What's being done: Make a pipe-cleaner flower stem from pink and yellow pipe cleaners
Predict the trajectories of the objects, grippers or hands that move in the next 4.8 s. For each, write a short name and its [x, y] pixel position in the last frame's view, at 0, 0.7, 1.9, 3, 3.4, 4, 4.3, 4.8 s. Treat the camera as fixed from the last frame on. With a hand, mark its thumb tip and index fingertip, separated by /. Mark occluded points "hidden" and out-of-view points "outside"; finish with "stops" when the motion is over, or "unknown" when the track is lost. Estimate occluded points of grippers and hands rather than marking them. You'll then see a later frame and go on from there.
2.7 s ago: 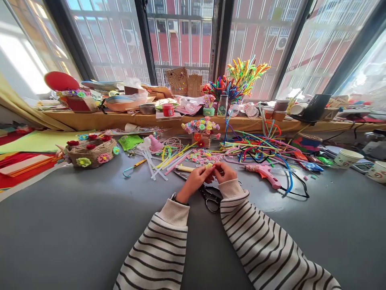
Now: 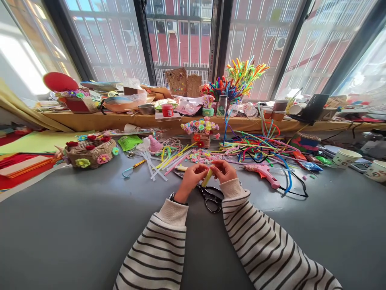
bunch of short yellow and pink pipe cleaners: [207, 176] [208, 174] [210, 175] [208, 169] [190, 165] [164, 159] [180, 162] [201, 159]
long pink pipe cleaner: [179, 162] [179, 162] [179, 162] [179, 162] [179, 162] [175, 158] [193, 162] [213, 163]
left hand: [210, 170]/[208, 170] [210, 171]/[208, 170] [212, 174]/[211, 171] [207, 170]/[210, 170] [169, 168]/[169, 161] [163, 166]/[164, 157] [187, 166]/[185, 159] [208, 164]/[206, 160]

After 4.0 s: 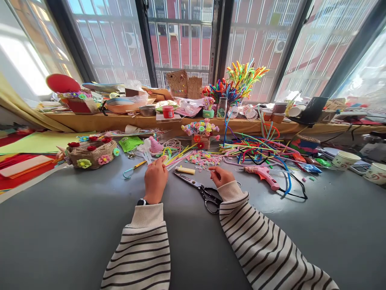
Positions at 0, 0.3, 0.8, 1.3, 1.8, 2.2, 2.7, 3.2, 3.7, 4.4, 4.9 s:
bunch of short yellow and pink pipe cleaners: [164, 160] [180, 163] [201, 160] [204, 163] [205, 163] [208, 165] [211, 167] [214, 169] [217, 166] hidden hidden
long pink pipe cleaner: [176, 159] [193, 163] [213, 164] [216, 165] [216, 167] [222, 163] [224, 163] [229, 165] [212, 166] hidden hidden
left hand: [164, 167]/[164, 158] [187, 167]/[185, 160] [208, 165]/[206, 161] [205, 165]/[207, 166] [207, 166]/[209, 168] [212, 174]/[213, 178] [212, 173]/[212, 181] [213, 175]/[215, 180] [203, 164]/[204, 173] [212, 170]/[211, 180] [207, 168]/[208, 174]
right hand: [212, 173]/[209, 170] [208, 170]/[208, 169] [215, 168]/[217, 167] [213, 170]/[212, 168] [214, 169]/[213, 170] [215, 170]/[212, 163] [215, 170]/[210, 162] [220, 167]/[216, 164] [226, 163]/[223, 160] [213, 172]/[209, 168] [210, 171]/[210, 167]

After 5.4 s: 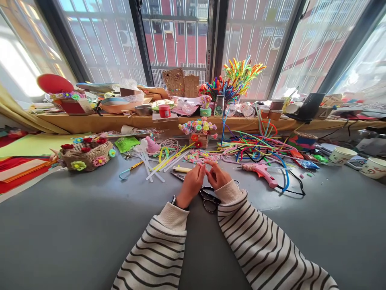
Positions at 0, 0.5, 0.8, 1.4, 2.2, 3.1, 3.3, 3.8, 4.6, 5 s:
long pink pipe cleaner: hidden hidden hidden hidden [205, 172] [209, 171] [211, 169] [220, 188] [220, 191] [223, 192]
left hand: [204, 167]/[204, 174] [205, 169]/[204, 174] [201, 170]/[202, 175] [206, 175]/[202, 179] [204, 170]/[204, 175] [206, 169]/[203, 176] [206, 168]/[205, 172] [205, 167]/[203, 170] [207, 169]/[206, 170] [206, 173]/[204, 180]
right hand: [208, 173]/[205, 163] [207, 175]/[204, 161] [206, 176]/[199, 164] [205, 177]/[201, 168] [205, 174]/[207, 174] [210, 171]/[210, 171] [211, 169]/[211, 170] [210, 171]/[208, 173] [211, 170]/[210, 175] [209, 172]/[211, 177]

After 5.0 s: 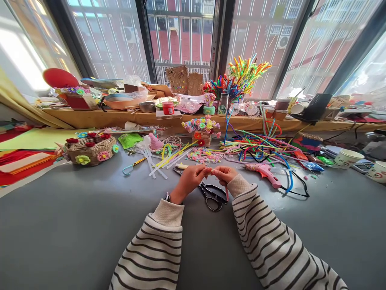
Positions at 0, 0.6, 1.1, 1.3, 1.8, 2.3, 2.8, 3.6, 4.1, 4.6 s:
bunch of short yellow and pink pipe cleaners: hidden hidden [204, 173] [208, 165] [201, 162] [201, 163] [199, 165] [197, 162] stops
long pink pipe cleaner: [226, 190] hidden hidden hidden [229, 193] hidden hidden [223, 193] [206, 174] hidden
left hand: [210, 171]/[207, 178] [208, 174]/[197, 180] [208, 168]/[201, 178] [204, 163]/[204, 164] [208, 170]/[209, 169] [207, 169]/[206, 171] [206, 168]/[203, 171] [207, 172]/[206, 174] [206, 169]/[206, 167] [206, 167]/[204, 167]
right hand: [212, 170]/[213, 175] [206, 179]/[208, 179] [208, 172]/[207, 172] [213, 168]/[213, 168] [209, 174]/[209, 176] [205, 178]/[208, 179] [207, 176]/[208, 177] [210, 175]/[209, 182] [206, 175]/[207, 177] [207, 171]/[208, 175]

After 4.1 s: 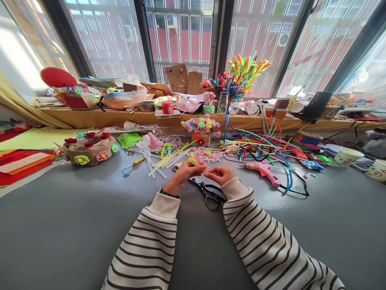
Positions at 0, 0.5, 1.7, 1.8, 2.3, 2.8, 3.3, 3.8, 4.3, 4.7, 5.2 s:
bunch of short yellow and pink pipe cleaners: [196, 161] [195, 163] [196, 159] [195, 159] [196, 161] [199, 152] [208, 159] [226, 158] [219, 163] [212, 168] [212, 168]
long pink pipe cleaner: [205, 173] hidden hidden hidden hidden [208, 165] [185, 188] [199, 177] [199, 164] [191, 161] [198, 158]
left hand: [205, 168]/[205, 167] [206, 166]/[203, 167] [207, 168]/[205, 168] [207, 167]/[205, 168] [207, 166]/[205, 168] [204, 162]/[207, 164] [208, 170]/[206, 177] [209, 170]/[212, 173] [207, 167]/[209, 165] [208, 168]/[207, 167] [205, 164]/[205, 165]
right hand: [205, 175]/[207, 177] [206, 170]/[208, 175] [206, 173]/[205, 177] [205, 173]/[205, 176] [207, 172]/[207, 174] [208, 170]/[203, 170] [211, 166]/[209, 169] [220, 160]/[221, 163] [213, 165]/[212, 166] [215, 163]/[216, 164] [215, 163]/[216, 164]

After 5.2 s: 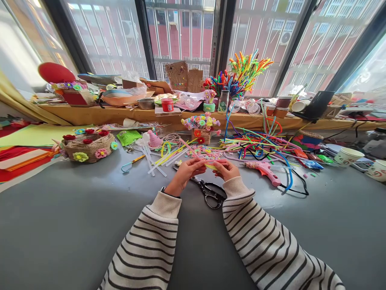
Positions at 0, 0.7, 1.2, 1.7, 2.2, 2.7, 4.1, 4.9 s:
bunch of short yellow and pink pipe cleaners: [212, 166] [225, 161] [226, 163] [226, 163] [225, 164] hidden [206, 147] [194, 161]
long pink pipe cleaner: [198, 156] [195, 162] [195, 162] [200, 161] [196, 158] [203, 158] [208, 181] [209, 165]
left hand: [205, 163]/[205, 163] [209, 165]/[210, 164] [211, 170]/[212, 167] [211, 166]/[211, 168] [210, 165]/[208, 168] [207, 162]/[206, 160] [211, 165]/[211, 165] [204, 160]/[204, 164]
right hand: [215, 162]/[216, 162] [216, 161]/[215, 165] [215, 161]/[215, 167] [213, 162]/[213, 171] [212, 163]/[215, 174] unknown

